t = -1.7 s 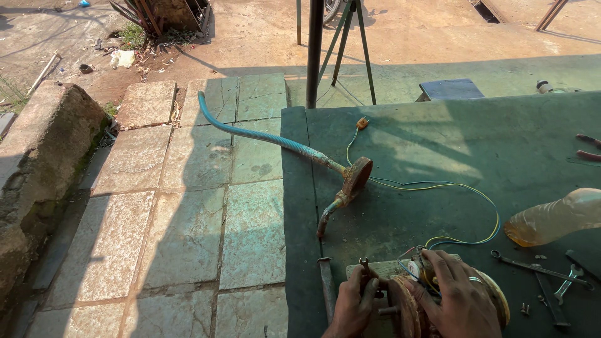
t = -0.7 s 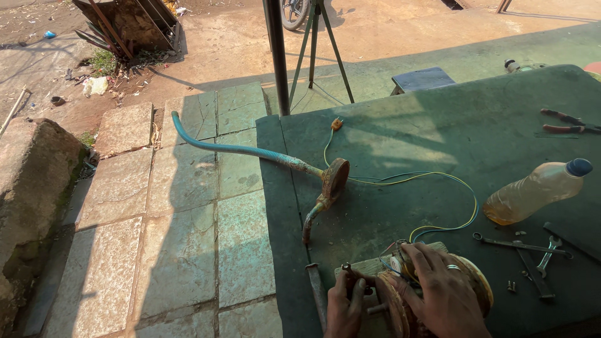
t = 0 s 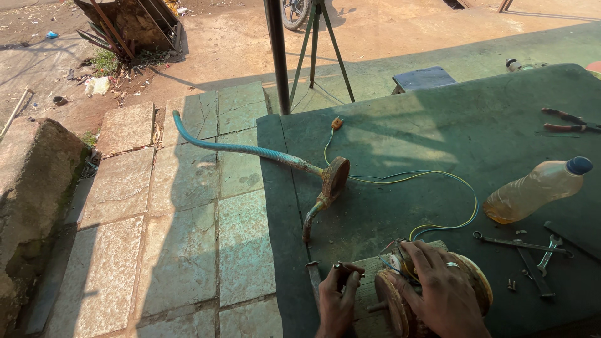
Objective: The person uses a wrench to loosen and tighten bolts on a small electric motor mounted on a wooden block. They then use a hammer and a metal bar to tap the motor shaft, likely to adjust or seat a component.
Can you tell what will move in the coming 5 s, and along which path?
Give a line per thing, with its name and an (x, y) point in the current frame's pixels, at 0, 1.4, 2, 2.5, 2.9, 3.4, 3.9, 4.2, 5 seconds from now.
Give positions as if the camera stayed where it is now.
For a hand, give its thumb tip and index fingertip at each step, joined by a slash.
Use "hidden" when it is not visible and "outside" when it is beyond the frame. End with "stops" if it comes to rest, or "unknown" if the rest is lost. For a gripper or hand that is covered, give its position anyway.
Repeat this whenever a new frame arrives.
rusty electric motor on wooden block: (430, 291) (393, 268) (430, 293) outside outside (440, 300) (384, 267) (379, 269) (368, 264)
small open-ended wrench: (339, 269) (348, 263) (356, 262) (365, 267) (367, 262) (369, 256) stops
left hand: (356, 273)/(359, 270) (360, 266)/(353, 258) (356, 267)/(353, 254) (365, 258)/(366, 246) (361, 260)/(359, 236) (375, 264)/(363, 256) (371, 265)/(364, 264) (369, 264)/(363, 268) (353, 271)/(357, 262)
right hand: (394, 279)/(405, 239) (413, 256)/(424, 250) (459, 285)/(471, 281) unknown

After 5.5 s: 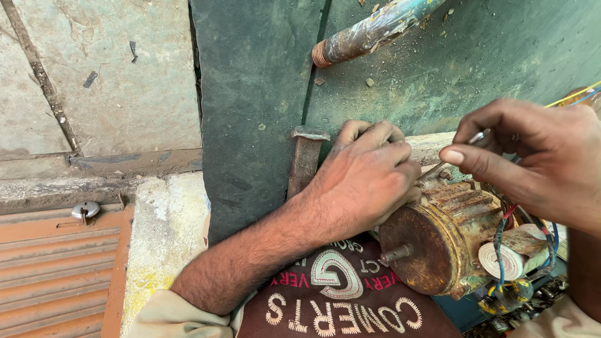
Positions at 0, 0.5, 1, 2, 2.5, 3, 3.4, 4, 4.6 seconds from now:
rusty electric motor on wooden block: (455, 235) (454, 235) (456, 235) (474, 247) (473, 235) (469, 239) (471, 239) (468, 240) (463, 241)
small open-ended wrench: (451, 161) (436, 186) hidden hidden (434, 186) (426, 166) (425, 142) (468, 192) (453, 189)
left hand: (415, 204)/(404, 177) (402, 194)/(416, 189) (386, 196)/(399, 184) (394, 190)/(408, 169) (410, 201)/(402, 175) (392, 194)/(391, 190) (394, 195)/(392, 187) (405, 186)/(408, 176) (413, 192)/(429, 186)
right hand: (457, 154)/(459, 142) (467, 177)/(449, 170) (453, 172)/(432, 154) (388, 169)/(401, 123) (378, 161)/(377, 110) (420, 118)/(442, 112) (421, 119)/(431, 113) (487, 175)/(498, 164) (460, 178)/(485, 171)

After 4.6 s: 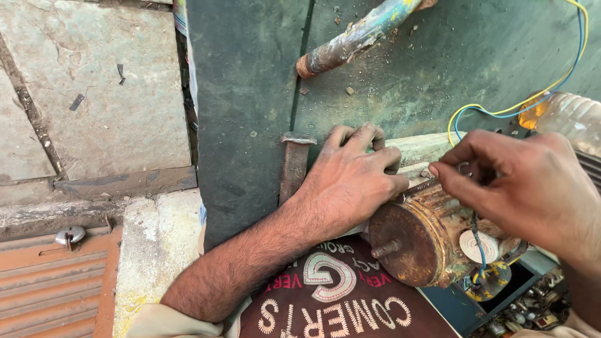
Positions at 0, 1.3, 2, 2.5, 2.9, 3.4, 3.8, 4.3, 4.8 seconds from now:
small open-ended wrench: (423, 186) (425, 183) (410, 171) (428, 187) (425, 188) (395, 166) (428, 183) (404, 176) (426, 183)
left hand: (387, 192)/(402, 185) (383, 153)/(361, 155) (379, 146)/(358, 152) (375, 144)/(352, 149) stops
right hand: (427, 176)/(448, 169) (440, 166)/(457, 151) (405, 142)/(408, 117) (447, 177)/(470, 165) (445, 183)/(465, 169) (400, 132)/(401, 115) (451, 164)/(467, 150) (408, 149)/(420, 131) (445, 163)/(463, 147)

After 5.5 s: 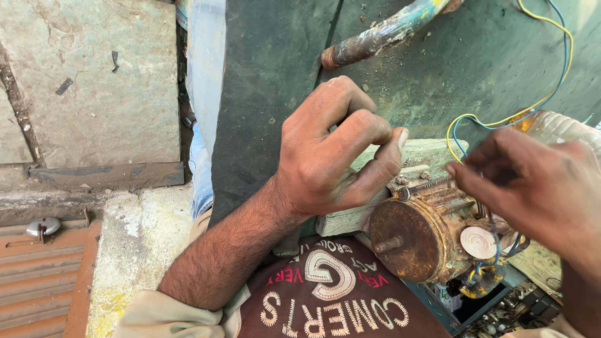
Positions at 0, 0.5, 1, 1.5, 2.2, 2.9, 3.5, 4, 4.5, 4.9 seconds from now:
rusty electric motor on wooden block: (437, 230) (437, 230) (463, 223) (441, 201) (386, 164) (402, 158) (405, 166) (403, 147) (376, 118) (371, 128)
small open-ended wrench: (432, 184) (480, 80) (527, 279) (415, 271) (412, 252) (423, 229) (433, 253) (453, 271) (451, 269) (449, 267)
left hand: (399, 131)/(380, 137) (417, 168)/(405, 153) (415, 174)/(394, 164) (407, 158)/(395, 162) (371, 130)/(371, 126) (392, 134)/(385, 136) (397, 153)/(391, 147) (407, 144)/(402, 125) (385, 96)/(380, 89) (381, 110)/(373, 108)
right hand: (452, 170)/(478, 162) (489, 107)/(491, 97) (562, 300)/(566, 298) (429, 286)/(425, 280) (426, 262)/(420, 258) (426, 240)/(425, 239) (450, 258)/(452, 261) (464, 271)/(469, 272) stops

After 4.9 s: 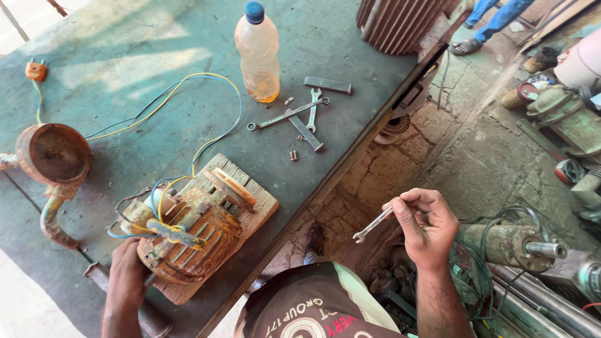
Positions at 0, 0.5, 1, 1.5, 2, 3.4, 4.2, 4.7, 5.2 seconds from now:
rusty electric motor on wooden block: (195, 233) (203, 230) (201, 220) (203, 217) (208, 220) (213, 218) (213, 218) (219, 216) (213, 215)
small open-ended wrench: (375, 223) (372, 227) (366, 229) (365, 228) (356, 233) (293, 255) (309, 177) (312, 184) (299, 217)
small rusty bolt: hidden hidden hidden hidden hidden (297, 257) (303, 170) (301, 166) (301, 166)
left hand: (141, 241)/(156, 238) (145, 238)/(160, 239) (143, 234)/(156, 240) (148, 231)/(157, 239) (151, 230)/(161, 239) (293, 252)/(294, 254) (212, 283)/(182, 276) (218, 281)/(169, 243) (211, 277)/(163, 235)
right hand: (398, 203)/(405, 196) (403, 203)/(410, 198) (410, 203)/(412, 200) (412, 205)/(413, 201) (404, 205)/(406, 202) (318, 259)/(318, 242) (310, 169)/(312, 165) (316, 174)/(318, 165) (312, 199)/(317, 191)

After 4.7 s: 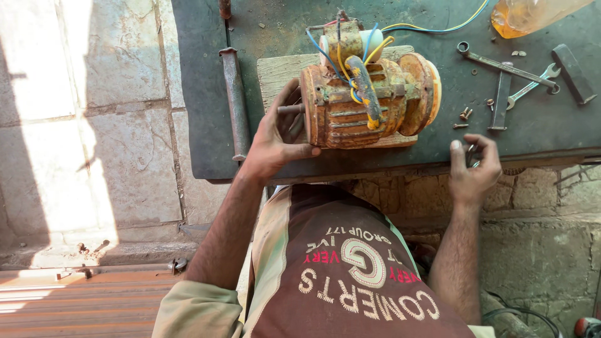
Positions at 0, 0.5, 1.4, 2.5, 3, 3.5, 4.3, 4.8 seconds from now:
rusty electric motor on wooden block: (362, 101) (359, 95) (350, 92) (358, 96) stops
small open-ended wrench: (472, 156) (447, 177) (414, 180) (461, 150) (425, 103) stops
flat metal bar: (501, 98) (501, 98) (501, 98) (501, 98) (501, 98) (500, 102) (451, 193) (358, 210)
left hand: (316, 156)/(296, 83) (311, 148)/(297, 70) (305, 142)/(300, 61) (391, 202)/(395, 185) (431, 201)/(432, 186) (463, 193)/(463, 178) (438, 199)/(448, 183) (351, 213)/(364, 192)
right hand: (457, 144)/(467, 139) (434, 163)/(444, 160) (434, 172)/(439, 167) (473, 163)/(478, 160) (474, 124)/(474, 116) (517, 127)/(505, 131) (572, 111)/(595, 93) (558, 101)/(574, 95)

